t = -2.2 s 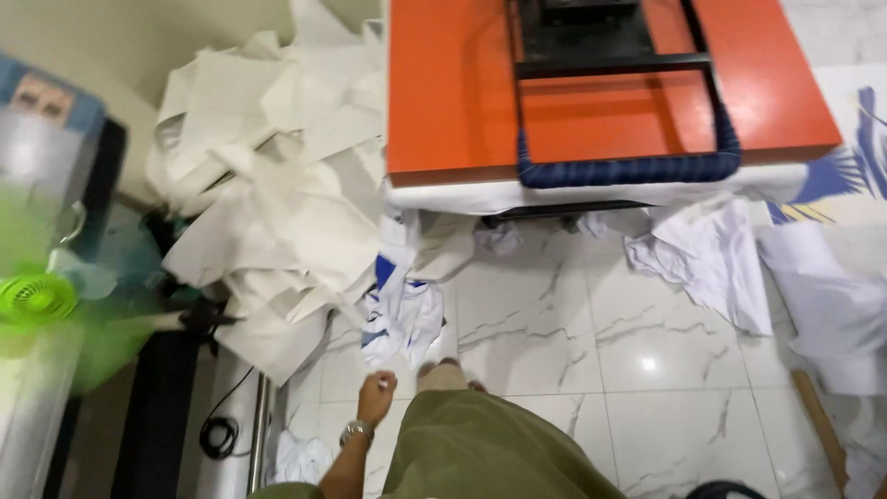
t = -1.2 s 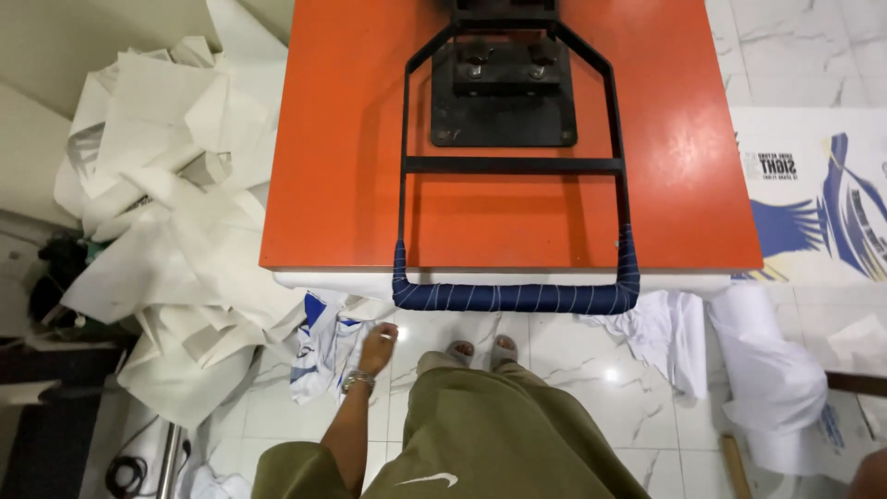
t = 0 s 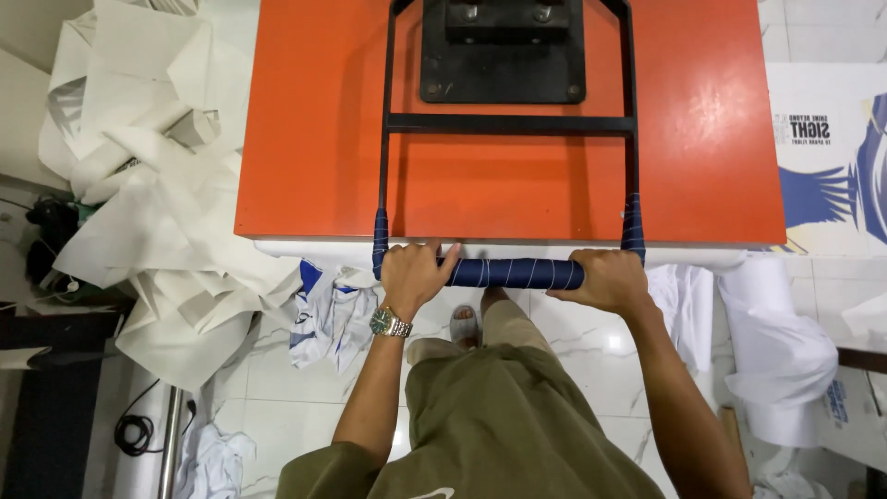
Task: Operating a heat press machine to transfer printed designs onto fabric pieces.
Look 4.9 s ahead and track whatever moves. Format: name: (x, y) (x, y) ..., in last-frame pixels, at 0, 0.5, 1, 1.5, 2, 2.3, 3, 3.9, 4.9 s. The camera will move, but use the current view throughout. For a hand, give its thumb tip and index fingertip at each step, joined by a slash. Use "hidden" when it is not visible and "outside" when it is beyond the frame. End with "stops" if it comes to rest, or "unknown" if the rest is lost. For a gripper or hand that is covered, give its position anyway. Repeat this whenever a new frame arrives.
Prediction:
left hand: (461, 248)/(436, 260) (459, 250)/(436, 259) (459, 248)/(437, 256) (457, 248)/(437, 257) (457, 251)/(436, 256) (452, 252)/(433, 258) (442, 248)/(435, 250) (448, 242)/(443, 240) (447, 245)/(442, 245)

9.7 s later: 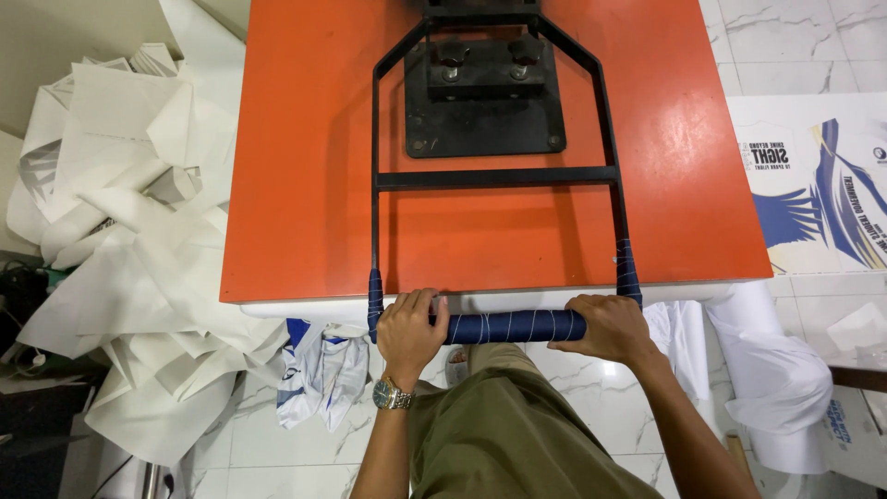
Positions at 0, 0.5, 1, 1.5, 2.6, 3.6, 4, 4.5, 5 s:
orange heat press lid with blue-wrapped lever: (493, 164) (489, 158) (489, 137) (482, 132) (198, 228) stops
white padded sliding press tray: (499, 301) (499, 301) (499, 301) (499, 301) (484, 275) (517, 342) (507, 363) stops
transfer paper with student government design: hidden hidden hidden hidden (444, 259) (446, 359) (311, 432) (263, 278) (236, 190)
left hand: (443, 301)/(436, 299) (469, 320)/(431, 334) (471, 314)/(425, 331) (490, 396)/(485, 405) (448, 387)/(430, 349) (242, 474)/(228, 482) outside unknown
right hand: (554, 345)/(569, 314) (544, 345)/(566, 320) (544, 347)/(584, 326) (576, 347)/(615, 322) (485, 380)/(478, 351) outside outside outside outside

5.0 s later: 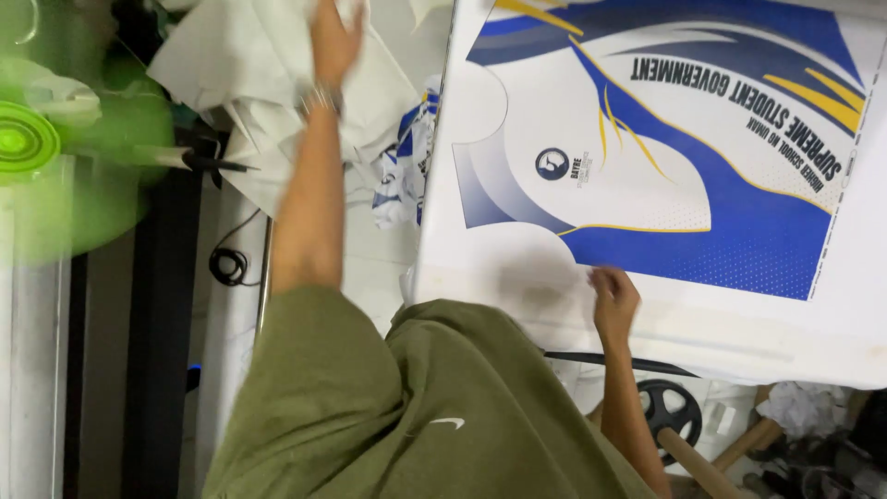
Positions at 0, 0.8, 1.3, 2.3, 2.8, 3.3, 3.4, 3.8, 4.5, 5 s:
long white fabric with blue jersey prints: (651, 152) (544, 98) (430, 82) (417, 77) (413, 94) (417, 102) (423, 92) (520, 122) (682, 165) (749, 153)
right hand: (599, 280)/(594, 278) outside outside outside outside outside (328, 44)/(324, 26) (419, 194)/(410, 182) (860, 296)/(866, 285) outside

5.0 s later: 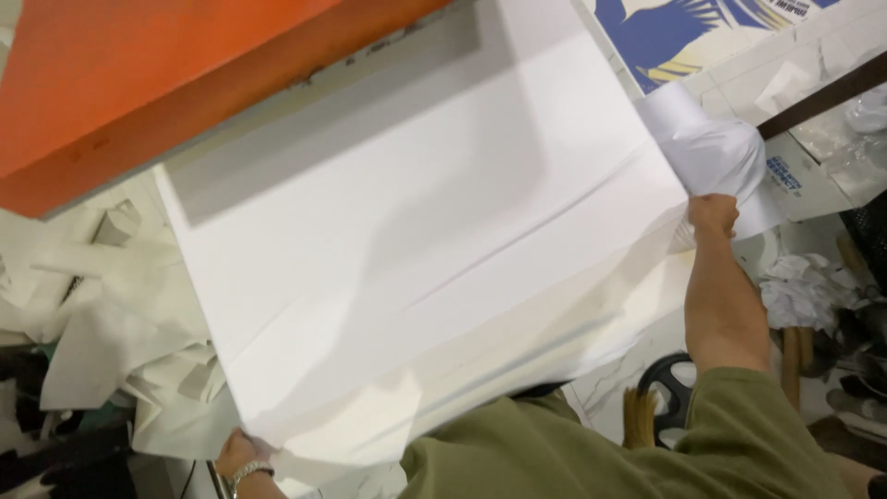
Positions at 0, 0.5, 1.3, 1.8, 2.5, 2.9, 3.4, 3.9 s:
long white fabric with blue jersey prints: (430, 201) (423, 205) (408, 218) (162, 465) stops
left hand: (253, 435)/(248, 434) (230, 432)/(237, 438) (277, 395)/(249, 381) outside outside outside outside outside
right hand: (695, 200)/(704, 200) (714, 219)/(713, 210) (676, 214)/(688, 200) (422, 331)/(426, 325) outside outside outside outside

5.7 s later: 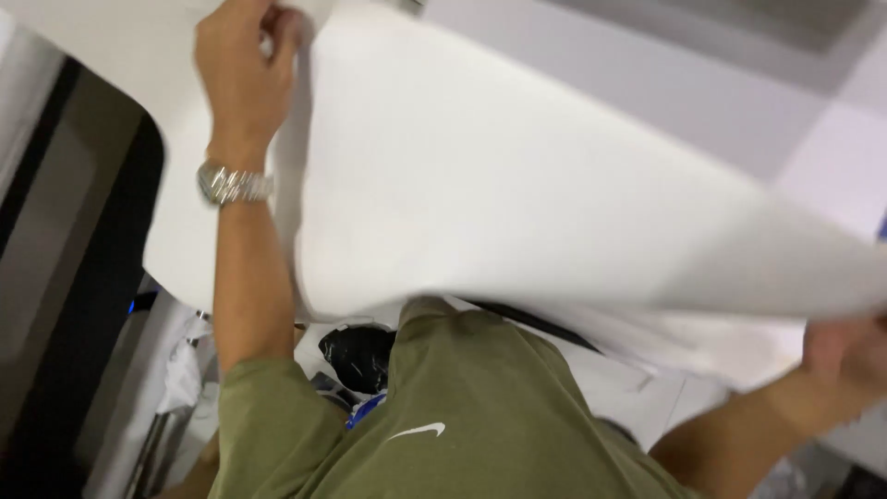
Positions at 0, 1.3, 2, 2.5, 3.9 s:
transfer paper with blue eagle wing design: (485, 187) (569, 101) (566, 119) (555, 125) (577, 87)
left hand: (285, 14)/(286, 31) (571, 75)/(578, 46) (390, 114)/(357, 98) (379, 127)/(353, 117) (368, 99)/(349, 84)
right hand: outside (647, 218)/(652, 191) (634, 195)/(643, 169) (641, 209)/(657, 184) (708, 260)/(730, 247)

